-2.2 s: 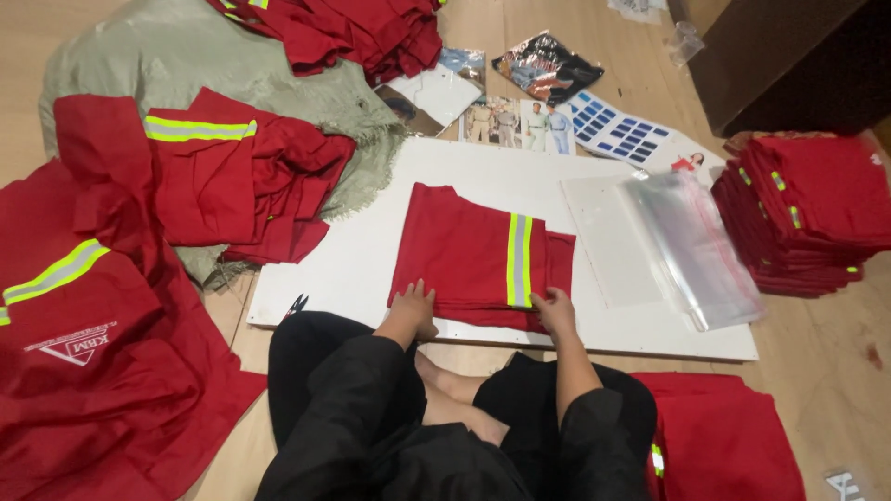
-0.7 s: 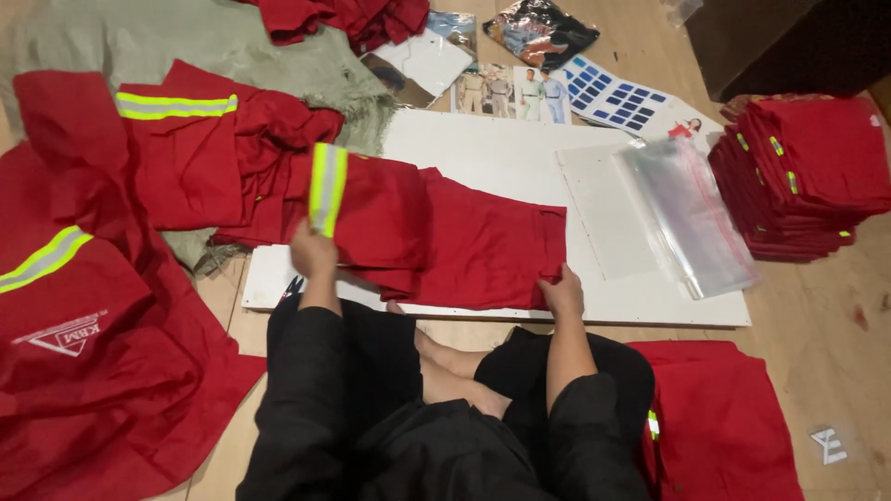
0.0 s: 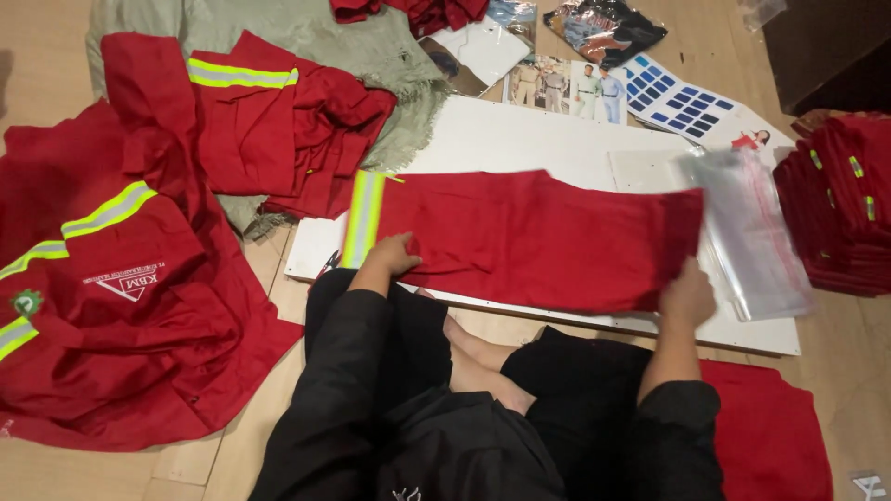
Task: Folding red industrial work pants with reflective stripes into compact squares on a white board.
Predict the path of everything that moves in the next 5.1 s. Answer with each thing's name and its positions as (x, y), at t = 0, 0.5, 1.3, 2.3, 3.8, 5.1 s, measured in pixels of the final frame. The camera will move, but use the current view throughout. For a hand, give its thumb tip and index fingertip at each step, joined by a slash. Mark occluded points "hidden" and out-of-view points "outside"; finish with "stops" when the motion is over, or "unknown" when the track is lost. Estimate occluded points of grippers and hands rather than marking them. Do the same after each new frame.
red work pants with reflective stripes: (512, 239) (541, 255) (484, 242) (504, 240) (515, 243) (489, 233)
left hand: (420, 261)/(411, 235) (452, 286)/(456, 257) (327, 218)/(306, 227) (314, 201)/(308, 200) (418, 222)/(408, 213) (277, 207)/(254, 201)
right hand: (683, 281)/(681, 273) (545, 301)/(553, 275) (522, 303)/(528, 274) (632, 281)/(631, 273) (613, 286)/(621, 280) (571, 280)/(577, 270)

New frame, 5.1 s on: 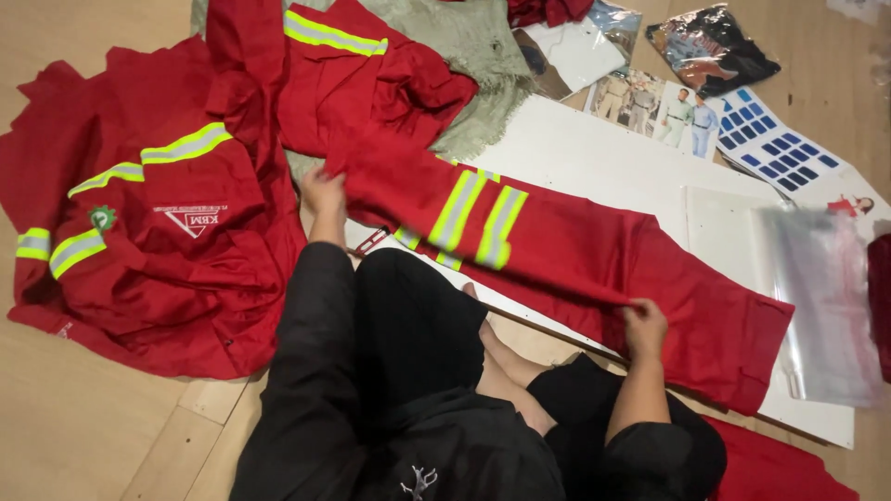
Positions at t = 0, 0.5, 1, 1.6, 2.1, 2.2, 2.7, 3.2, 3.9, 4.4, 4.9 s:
red work pants with reflective stripes: (550, 244) (545, 252) (498, 230) (479, 235) (472, 223) (474, 220) (538, 250) (526, 260) (516, 260) stops
left hand: (348, 173)/(329, 163) (362, 198)/(339, 200) (305, 175)/(290, 165) (441, 235)/(440, 213) (507, 264)/(507, 262) (505, 262)/(502, 263) (522, 289)/(497, 275) (493, 214)/(496, 193) (451, 193)/(445, 190) (451, 180)/(447, 179) (566, 217)/(572, 205)
right hand: (621, 309)/(629, 301) (592, 326)/(598, 309) (706, 367)/(709, 370) (692, 329)/(711, 336) (681, 343)/(697, 349) (673, 336)/(690, 342) (781, 389)/(811, 385) (622, 284)/(636, 264) (618, 251)/(637, 232) (592, 248)/(612, 223) (686, 279)/(702, 267)

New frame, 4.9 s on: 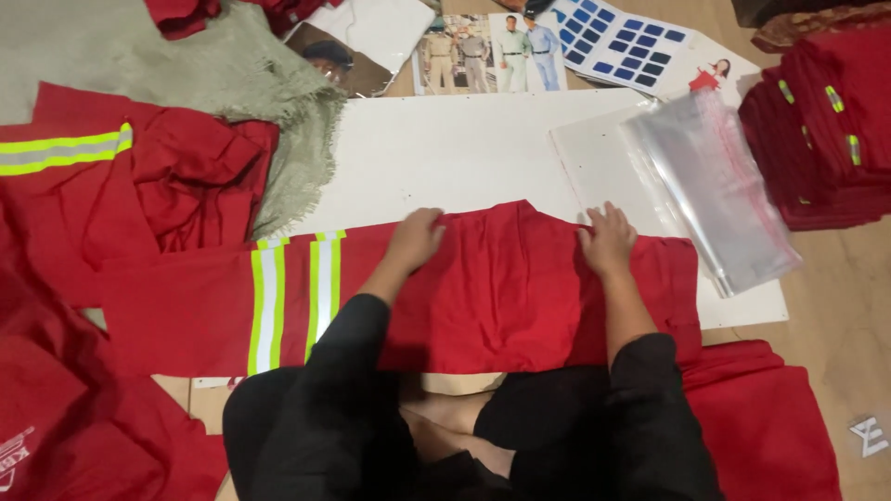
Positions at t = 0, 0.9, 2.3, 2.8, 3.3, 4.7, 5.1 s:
red work pants with reflective stripes: (411, 295) (409, 286) (401, 301) (394, 290) (387, 292) (425, 297) (452, 277)
left hand: (438, 232)/(438, 214) (499, 239)/(497, 198) (498, 279)/(501, 274) (509, 245)/(504, 233) (503, 250)/(488, 245) (293, 264)/(285, 252) (225, 239)/(230, 244)
right hand: (580, 232)/(589, 212) (668, 265)/(679, 272) (721, 327)/(725, 332) (657, 257)/(672, 238) (613, 259)/(623, 246) (606, 285)/(608, 260) (686, 249)/(690, 255)

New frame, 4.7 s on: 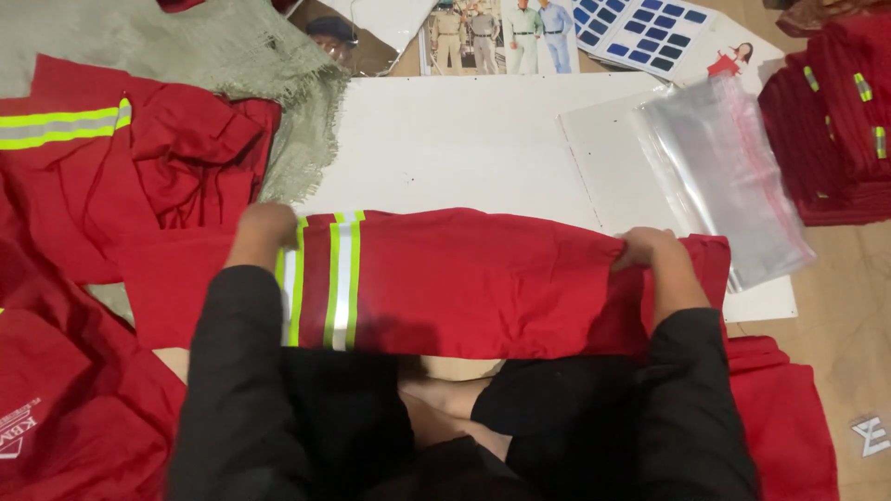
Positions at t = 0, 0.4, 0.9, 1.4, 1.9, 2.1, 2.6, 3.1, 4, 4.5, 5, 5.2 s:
red work pants with reflective stripes: (425, 283) (452, 264) (495, 185) (470, 249) (463, 234) (466, 232) (475, 235) (474, 237) (470, 231) (442, 227) (411, 226) (396, 223)
left hand: (291, 244)/(282, 230) (219, 216)/(225, 220) (190, 205)/(195, 195) (258, 289)/(252, 272) (243, 259)/(217, 265) (247, 249)/(228, 254) (211, 243)/(192, 259) (217, 237)/(191, 245) (173, 220)/(167, 227) (195, 249)/(193, 244) (220, 271)/(221, 268) (217, 275)/(209, 268)
right hand: (611, 278)/(615, 253) (698, 245)/(701, 252) (785, 227)/(784, 238) (672, 289)/(681, 269) (591, 269)/(613, 283) (574, 262)/(579, 264) (572, 261)/(579, 264) (571, 263)/(582, 267) (574, 256)/(595, 262) (457, 218)/(464, 204) (226, 223)/(222, 214) (240, 192)/(247, 192)

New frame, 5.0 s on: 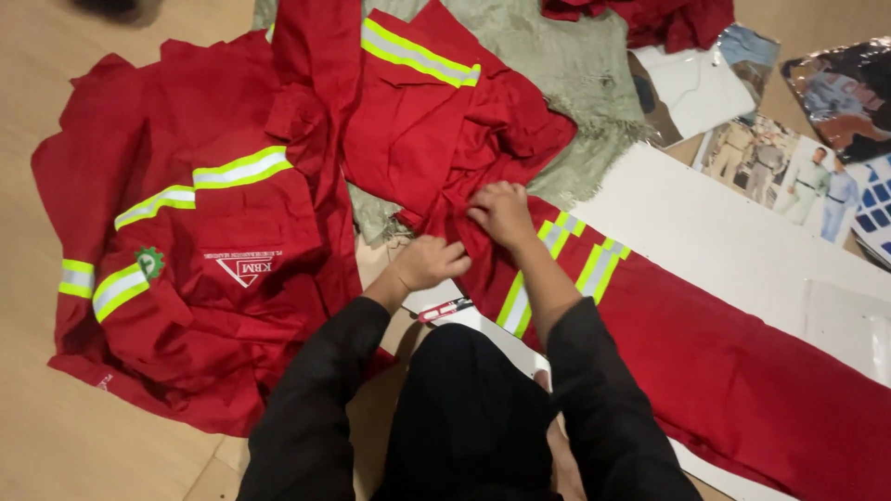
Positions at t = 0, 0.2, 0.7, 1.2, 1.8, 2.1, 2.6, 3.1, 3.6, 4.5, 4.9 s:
red work pants with reflective stripes: (654, 327) (657, 322) (646, 309) (641, 305) (647, 309) (640, 304) (624, 303) (637, 313) (633, 311) stops
left hand: (464, 260)/(465, 257) (463, 263)/(458, 252) (448, 208)/(439, 196) (451, 251)/(456, 248) (435, 219)/(419, 205) (418, 227)/(407, 221) (399, 215)/(388, 212) (399, 218)/(392, 216) (394, 209)/(389, 215) (396, 193)/(384, 197) (390, 203)/(373, 204)
right hand: (471, 214)/(473, 204) (513, 202)/(517, 205) (486, 181)/(493, 176) (507, 260)/(510, 247) (485, 163)/(492, 168) (466, 168)/(483, 171) (465, 182)/(470, 161) (553, 225)/(561, 214) (562, 218)/(574, 219) (533, 261)/(553, 240) (535, 262)/(557, 240)

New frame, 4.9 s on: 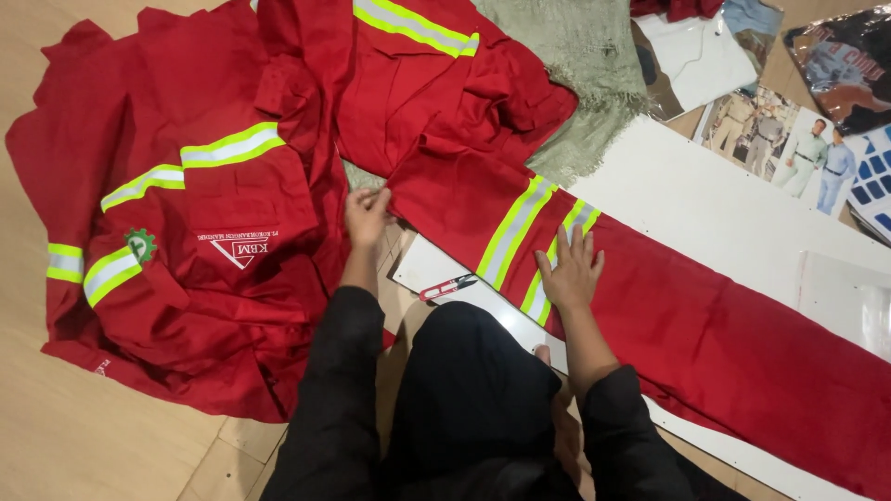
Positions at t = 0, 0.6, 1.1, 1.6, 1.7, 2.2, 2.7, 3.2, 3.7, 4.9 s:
red work pants with reflective stripes: (633, 292) (618, 291) (595, 290) (538, 278) (536, 272) (543, 285) (560, 284) (614, 313) (614, 308) (646, 283)
left hand: (390, 190)/(371, 190) (404, 217)/(396, 214) (366, 194)/(354, 205) (502, 227)/(500, 201) (525, 252)/(531, 213) (511, 230)/(522, 201) (586, 390)/(622, 360) (620, 382)/(631, 340) (583, 277)/(585, 238) (475, 208)/(449, 197)
right hand: (537, 250)/(560, 227) (433, 189)/(447, 144) (572, 282)/(600, 259) (604, 296)/(630, 271) (583, 289)/(605, 259) (746, 333)/(767, 312) (772, 418)/(802, 427) (882, 471)/(889, 468) (648, 335)/(674, 305) (611, 316)/(616, 316)

